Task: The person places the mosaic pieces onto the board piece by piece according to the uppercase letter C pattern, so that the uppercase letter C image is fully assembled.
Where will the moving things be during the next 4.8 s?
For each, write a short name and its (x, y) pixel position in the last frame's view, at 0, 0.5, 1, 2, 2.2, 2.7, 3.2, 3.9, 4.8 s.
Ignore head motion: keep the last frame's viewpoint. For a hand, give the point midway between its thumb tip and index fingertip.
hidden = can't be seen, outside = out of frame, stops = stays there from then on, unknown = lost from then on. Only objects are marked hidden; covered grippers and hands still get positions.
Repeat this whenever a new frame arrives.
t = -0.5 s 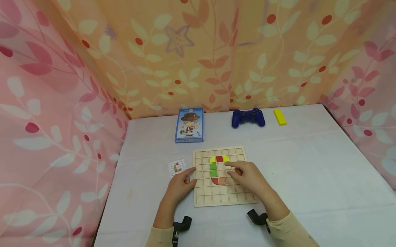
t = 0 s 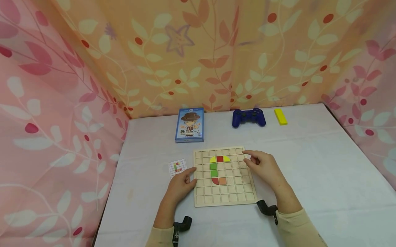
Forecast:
red quarter-circle mosaic piece: (253, 166) (252, 166) (252, 165) (256, 166) (256, 166) (258, 165) (253, 158) (237, 164) (231, 178)
right hand: (244, 157) (252, 162) (252, 166) (257, 169) (256, 170) (257, 167) (251, 162) (234, 167) (227, 183)

